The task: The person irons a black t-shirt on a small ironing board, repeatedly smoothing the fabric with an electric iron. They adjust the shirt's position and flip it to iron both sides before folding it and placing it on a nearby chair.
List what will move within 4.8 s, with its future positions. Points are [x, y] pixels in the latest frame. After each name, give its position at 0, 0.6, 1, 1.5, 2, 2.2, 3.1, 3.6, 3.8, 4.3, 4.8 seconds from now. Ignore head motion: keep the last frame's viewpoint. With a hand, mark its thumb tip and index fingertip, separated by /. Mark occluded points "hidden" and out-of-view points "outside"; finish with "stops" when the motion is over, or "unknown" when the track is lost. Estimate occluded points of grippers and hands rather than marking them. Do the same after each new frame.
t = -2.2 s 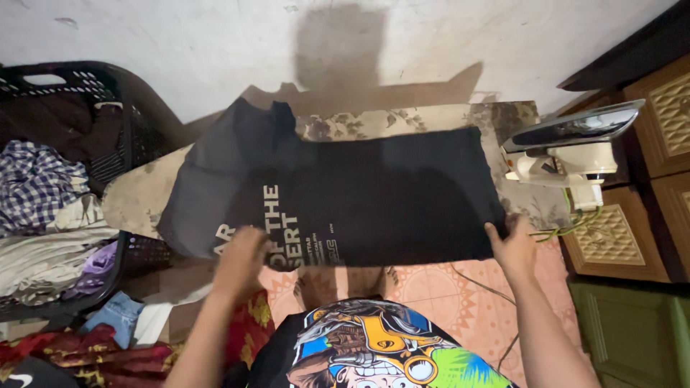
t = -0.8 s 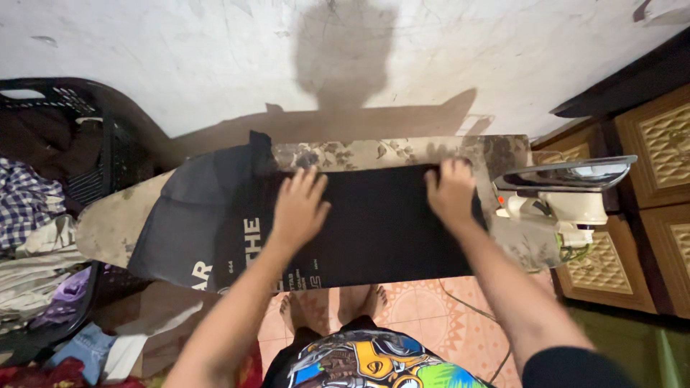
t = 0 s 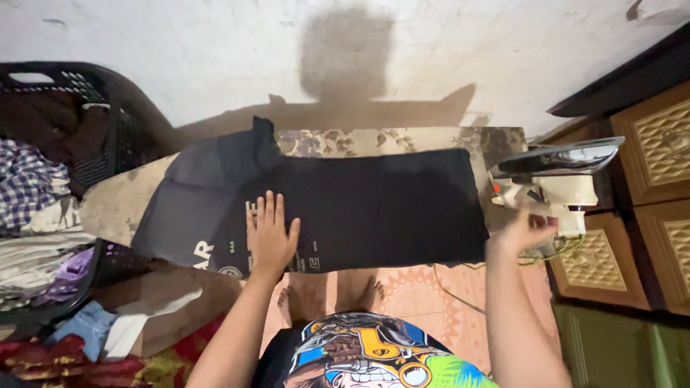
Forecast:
cream electric iron: [552, 178] [396, 211] [307, 188] [358, 210] [397, 206] [421, 208] [390, 208] [283, 194] [322, 210] [492, 203] [532, 151]
left hand: [296, 220]/[278, 194] [274, 217]/[257, 194] [273, 215]/[255, 192] [323, 207]/[306, 177] [342, 212]/[330, 182] [341, 214]/[329, 182] [271, 216]/[251, 192] [196, 221]/[170, 203] [239, 215]/[216, 194] [346, 218]/[340, 188] [356, 221]/[352, 193]
right hand: [520, 200]/[549, 207] [403, 194]/[419, 192] [303, 158]/[314, 160] [361, 194]/[381, 192] [394, 191]/[415, 189] [421, 194]/[444, 192] [391, 202]/[402, 191] [285, 186]/[306, 176] [323, 200]/[340, 189] [491, 189]/[508, 193] [523, 175]/[544, 162]

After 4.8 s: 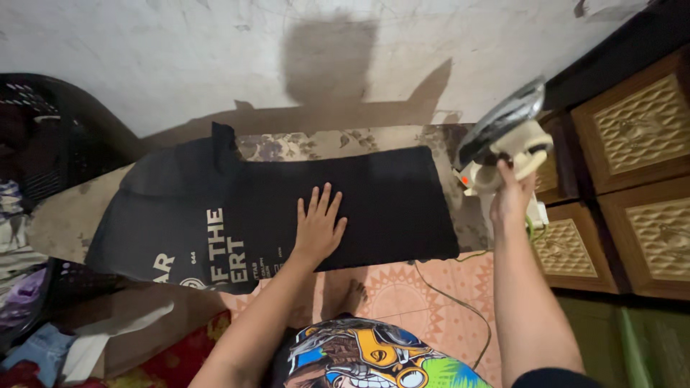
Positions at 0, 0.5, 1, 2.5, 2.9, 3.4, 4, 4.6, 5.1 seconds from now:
black printed t-shirt: [275, 216] [275, 216] [295, 215] [297, 201] [288, 204] [277, 197] [304, 196] [300, 194] [295, 190]
cream electric iron: [507, 142] [475, 164] stops
left hand: [343, 220]/[337, 192] [277, 206]/[269, 185] [161, 204]/[147, 210] [135, 239]/[129, 247] [117, 260]/[115, 267] [129, 195]/[116, 191] [143, 167]/[126, 167] [196, 222]/[171, 203] [178, 279]/[172, 277]
right hand: [500, 166]/[519, 152] [462, 201]/[474, 202] [402, 171]/[403, 153] [455, 203]/[478, 202] [464, 211]/[478, 212] [407, 200]/[420, 181] [390, 198]/[404, 177] [450, 220]/[472, 207] [439, 240]/[441, 229]

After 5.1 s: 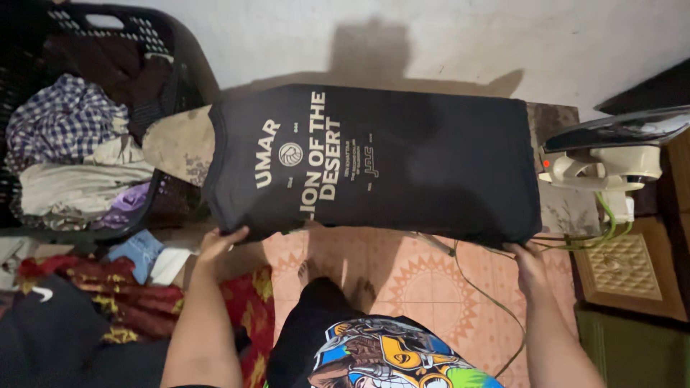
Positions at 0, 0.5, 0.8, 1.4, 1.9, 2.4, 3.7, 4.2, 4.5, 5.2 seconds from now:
black printed t-shirt: [372, 164] [364, 180] [359, 146] [367, 148] [364, 154] [374, 159] [381, 170] [365, 168] [363, 169] [363, 174]
left hand: [243, 230]/[236, 227] [197, 230]/[206, 228] [180, 155]/[174, 151] [205, 187]/[197, 188] [216, 165]/[204, 166] [238, 127]/[231, 121] [224, 203]/[223, 207] [197, 200]/[202, 201] [201, 200]/[198, 203] [378, 222]/[383, 191]
right hand: [503, 241]/[506, 230] [539, 215]/[523, 214] [530, 176]/[525, 173] [520, 194]/[523, 197] [478, 172]/[482, 154] [492, 155]/[501, 143] [540, 223]/[564, 224] [540, 224]/[544, 218] [529, 225]/[534, 224] [550, 232]/[553, 230]

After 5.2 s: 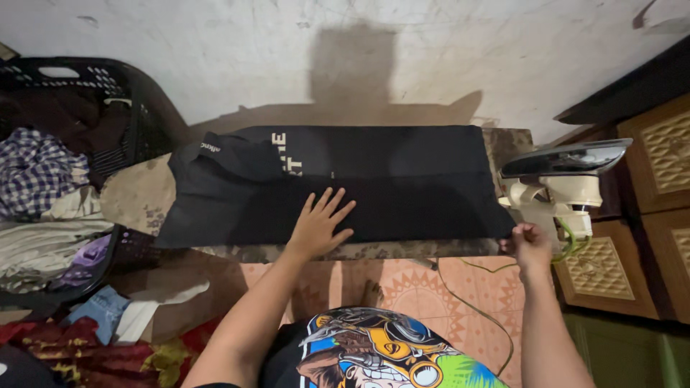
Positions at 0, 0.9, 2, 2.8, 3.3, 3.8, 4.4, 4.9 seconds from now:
black printed t-shirt: [334, 188] [317, 182] stops
cream electric iron: [561, 179] [561, 179] [552, 161] [245, 222] [119, 235] [74, 227] [265, 225] [357, 205]
left hand: [351, 231]/[352, 200] [370, 231]/[369, 196] [359, 245]/[356, 215] [218, 232]/[195, 214] [168, 223]/[163, 226] [148, 233]/[144, 235] [245, 210]/[228, 187] [305, 220]/[294, 191]
right hand: [513, 226]/[515, 223] [404, 203]/[409, 179] [536, 187]/[549, 180] [301, 201]/[317, 186] [203, 211]/[229, 200] [151, 213]/[177, 198] [309, 214]/[327, 204] [373, 205]/[390, 198]

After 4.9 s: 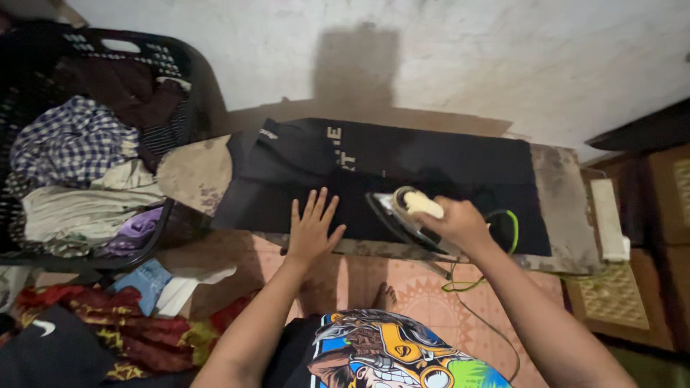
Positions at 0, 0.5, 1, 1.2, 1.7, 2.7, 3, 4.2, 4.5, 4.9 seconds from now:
black printed t-shirt: [379, 185] [379, 185] [379, 185] [379, 185] [379, 185] [352, 191] [357, 200] stops
cream electric iron: [416, 218] [503, 223] [538, 228] [555, 219] [590, 168] [594, 200] [594, 200] [463, 235] [390, 239] [469, 243]
left hand: [343, 226]/[335, 196] [403, 232]/[402, 202] [418, 236]/[417, 206] [421, 237]/[422, 207] [428, 238]/[429, 207] [270, 204]/[267, 196] [259, 291]/[258, 283] [298, 234]/[286, 210] stops
right hand: [418, 216]/[433, 211] [505, 212]/[525, 220] [544, 215]/[561, 225] [560, 201]/[577, 211] [569, 191]/[592, 179] [475, 213]/[469, 189] [490, 255]/[480, 242] [463, 234]/[477, 215] [384, 246]/[402, 232] [468, 248]/[483, 225]

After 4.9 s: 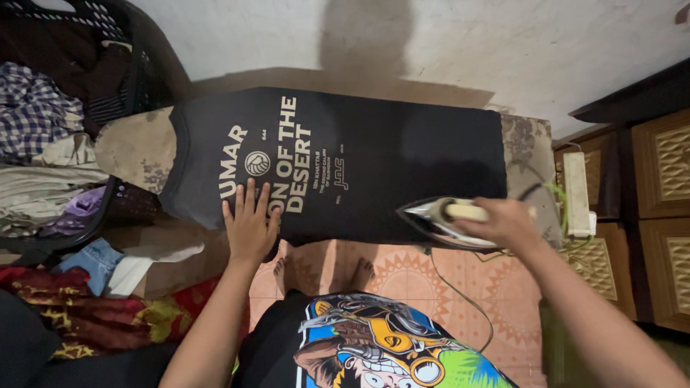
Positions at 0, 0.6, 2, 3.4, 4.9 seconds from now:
cream electric iron: [455, 222] [414, 146] [572, 133] [583, 174] [455, 179]
left hand: [277, 209]/[265, 185] [350, 226]/[325, 180] [342, 205]/[331, 173] [190, 206]/[167, 196] [342, 189]/[332, 158]
right hand: [454, 227]/[470, 204] [408, 130]/[427, 129] [573, 150]/[583, 145] [524, 229]/[556, 224] [455, 167]/[475, 165]

